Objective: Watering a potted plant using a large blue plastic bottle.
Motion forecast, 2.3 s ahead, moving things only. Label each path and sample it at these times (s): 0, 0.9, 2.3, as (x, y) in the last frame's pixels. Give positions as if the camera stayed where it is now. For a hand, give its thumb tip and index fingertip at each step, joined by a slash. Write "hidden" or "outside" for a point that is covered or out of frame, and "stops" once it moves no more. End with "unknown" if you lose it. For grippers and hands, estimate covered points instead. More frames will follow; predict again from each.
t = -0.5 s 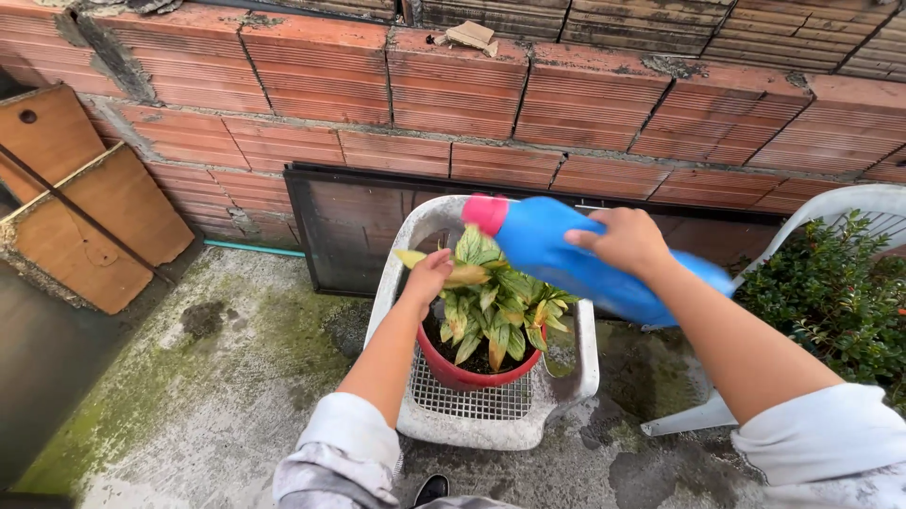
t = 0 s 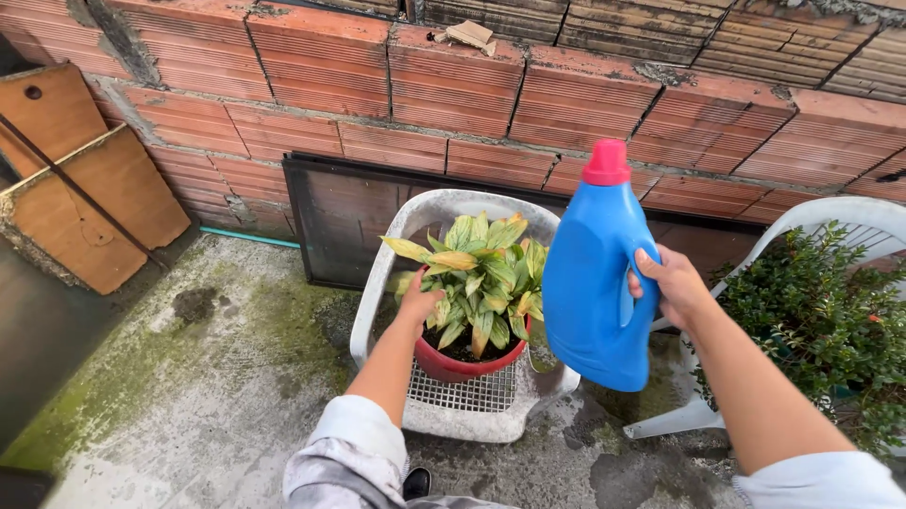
large blue plastic bottle with pink cap: (599, 276) (682, 208) (704, 132)
left hand: (442, 293)/(425, 265) (450, 302)/(436, 283) (476, 320)/(502, 289)
right hand: (635, 250)/(633, 260) (573, 271)/(591, 254) (599, 227)/(605, 231)

